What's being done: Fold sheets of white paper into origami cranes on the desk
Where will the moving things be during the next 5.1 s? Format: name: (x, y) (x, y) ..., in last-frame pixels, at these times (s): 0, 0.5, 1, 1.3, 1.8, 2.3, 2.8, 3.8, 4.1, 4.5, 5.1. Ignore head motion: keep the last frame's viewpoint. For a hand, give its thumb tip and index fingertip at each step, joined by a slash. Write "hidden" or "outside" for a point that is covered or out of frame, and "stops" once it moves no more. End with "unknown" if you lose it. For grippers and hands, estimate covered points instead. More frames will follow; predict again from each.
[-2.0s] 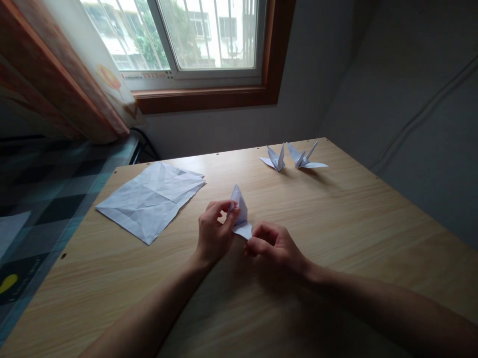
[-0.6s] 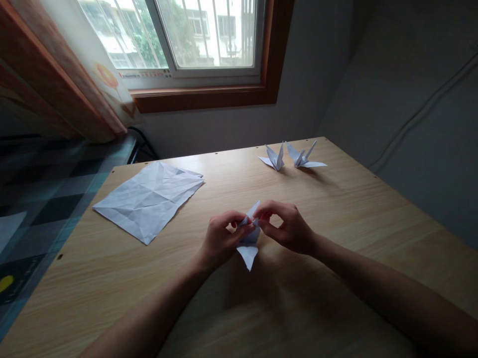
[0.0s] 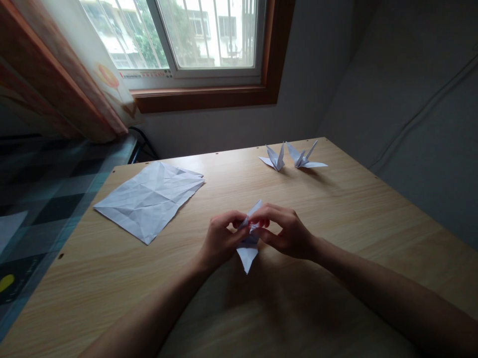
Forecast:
white origami crane: (249, 237) (255, 235) (248, 210) (241, 216) (247, 233) (248, 238) (248, 239) (247, 233) (243, 225) (246, 225) (300, 167)
left hand: (251, 226)/(250, 228) (257, 229)/(254, 233) (243, 218)/(234, 200) (240, 213)/(238, 208) (251, 227)/(253, 232) (256, 233)/(255, 237) (255, 232)/(255, 236) (252, 226)/(252, 231) (245, 218)/(246, 223) (247, 218)/(245, 217) (245, 217)/(240, 206)
right hand: (258, 231)/(250, 227) (264, 206)/(260, 198) (266, 213)/(266, 202) (250, 244)/(247, 246) (260, 223)/(253, 215) (260, 226)/(253, 231) (260, 229)/(261, 235) (253, 234)/(257, 207) (253, 239)/(253, 216) (255, 221)/(257, 222) (304, 174)/(306, 173)

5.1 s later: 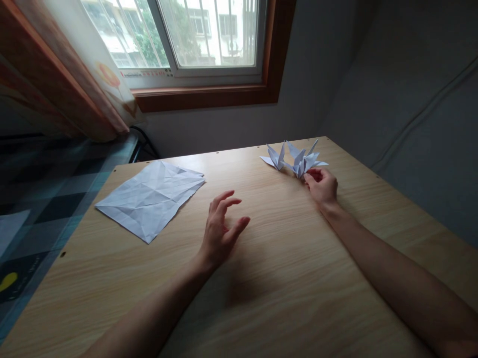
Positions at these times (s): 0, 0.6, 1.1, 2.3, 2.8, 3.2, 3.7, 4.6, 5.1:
white origami crane: (301, 166) (289, 171) stops
creased white paper sheet: (152, 199) (152, 199) (140, 197) (258, 242) (258, 242) (264, 234) (253, 206) (257, 227) (263, 222)
left hand: (246, 216)/(241, 205) (213, 201)/(200, 187) (166, 201)/(169, 202) (255, 259)/(250, 215) (233, 246)/(223, 206) (234, 249)/(224, 206) (221, 210)/(218, 185) (224, 247)/(230, 238) (256, 228)/(254, 205)
right hand: (305, 174)/(307, 173) (308, 175)/(309, 173) (309, 175)/(308, 174) (252, 257)/(245, 210) (275, 234)/(274, 203) (278, 198)/(281, 181) (283, 188)/(284, 182) (299, 235)/(291, 217) (279, 222)/(279, 195)

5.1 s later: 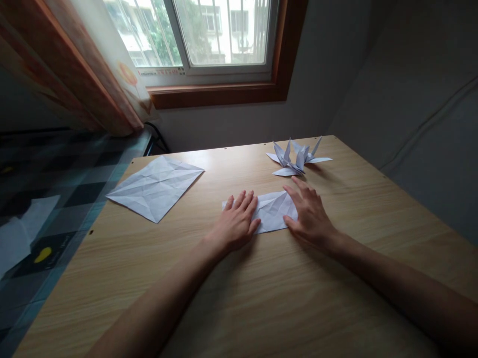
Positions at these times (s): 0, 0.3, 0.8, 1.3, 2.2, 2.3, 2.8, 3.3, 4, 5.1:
creased white paper sheet: (265, 212) (262, 210) (264, 215) (255, 214) (246, 205) (246, 205) (245, 206) (244, 206) (258, 217) (257, 215)
left hand: (259, 220)/(258, 198) (258, 226)/(254, 199) (244, 233)/(235, 199) (267, 247)/(268, 233) (248, 219)/(255, 203) (248, 221)/(260, 209) (258, 229)/(262, 213) (264, 236)/(264, 216) (253, 209)/(240, 192) (257, 231)/(259, 204)
right hand: (282, 215)/(282, 189) (252, 232)/(249, 200) (290, 234)/(283, 203) (290, 243)/(287, 239) (275, 212)/(268, 203) (274, 213)/(267, 207) (295, 229)/(279, 224) (288, 222)/(285, 226) (279, 227)/(267, 224) (271, 214)/(275, 203)

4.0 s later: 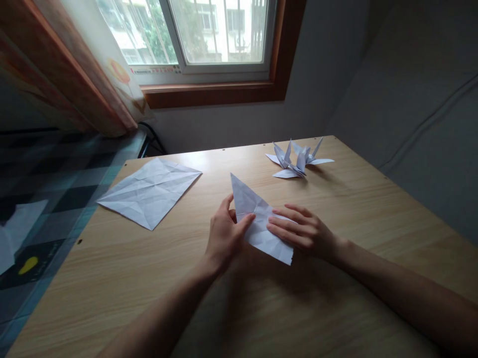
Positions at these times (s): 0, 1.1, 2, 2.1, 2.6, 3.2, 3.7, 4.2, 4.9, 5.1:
creased white paper sheet: (259, 222) (258, 219) (259, 218) (259, 218) (251, 200) (253, 212) (255, 211) (254, 209) (260, 203) (257, 204)
left hand: (254, 214)/(239, 195) (258, 236)/(259, 208) (263, 247)/(265, 218) (263, 249)/(265, 217) (239, 201)/(242, 212) (235, 198)/(235, 210) (237, 199)/(233, 215) (234, 196)/(229, 214) (272, 239)/(255, 191) (273, 243)/(258, 191)
right hand: (281, 232)/(269, 229) (272, 218)/(276, 206) (294, 226)/(289, 228) (294, 224)/(290, 226) (264, 211)/(262, 195) (256, 209)/(255, 208) (258, 210)/(257, 206) (260, 206)/(267, 212) (253, 223)/(254, 209) (253, 225)/(257, 205)

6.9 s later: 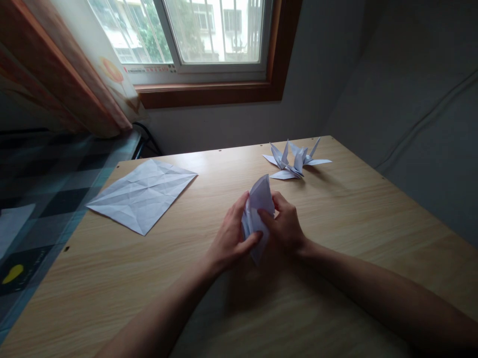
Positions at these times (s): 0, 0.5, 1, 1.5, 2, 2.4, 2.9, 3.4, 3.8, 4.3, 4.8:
creased white paper sheet: (258, 214) (254, 222) (253, 223) (253, 226) (258, 225) (254, 229) (258, 226) (258, 226) (258, 224) (257, 222) (256, 219)
left hand: (258, 233)/(250, 192) (230, 221)/(250, 205) (248, 231)/(245, 223) (257, 249)/(248, 229) (263, 257)/(247, 232) (263, 256)/(250, 230) (263, 262)/(249, 229) (263, 256)/(249, 233) (247, 228)/(247, 231) (242, 217)/(236, 224) (257, 246)/(253, 224)
right hand: (261, 211)/(259, 199) (271, 213)/(255, 212) (257, 229)/(258, 220) (247, 239)/(243, 203) (262, 242)/(256, 203) (245, 244)/(238, 205) (264, 245)/(257, 203) (273, 236)/(268, 227) (277, 222)/(274, 226) (272, 216)/(276, 217) (268, 245)/(261, 241)

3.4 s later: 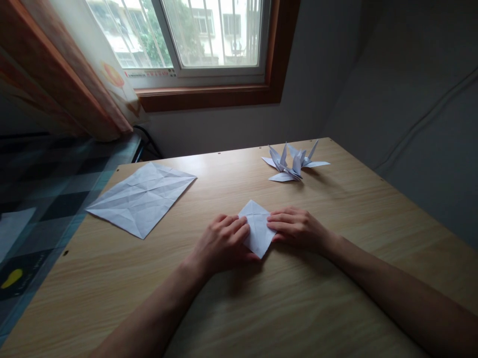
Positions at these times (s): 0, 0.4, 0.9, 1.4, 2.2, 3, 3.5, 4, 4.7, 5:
left hand: (262, 260)/(248, 235) (246, 231)/(245, 234) (241, 219)/(235, 227) (256, 249)/(252, 227) (254, 242)/(249, 238) (248, 227)/(238, 232) (248, 234)/(256, 235) (247, 237)/(254, 234) (255, 244)/(254, 221) (255, 245)/(252, 225)
right hand: (272, 239)/(267, 230) (276, 225)/(273, 228) (271, 219)/(274, 220) (267, 247)/(259, 244) (272, 237)/(277, 239) (266, 230)/(275, 235) (269, 234)/(267, 241) (281, 240)/(281, 246) (273, 245)/(260, 246) (287, 217)/(270, 214)

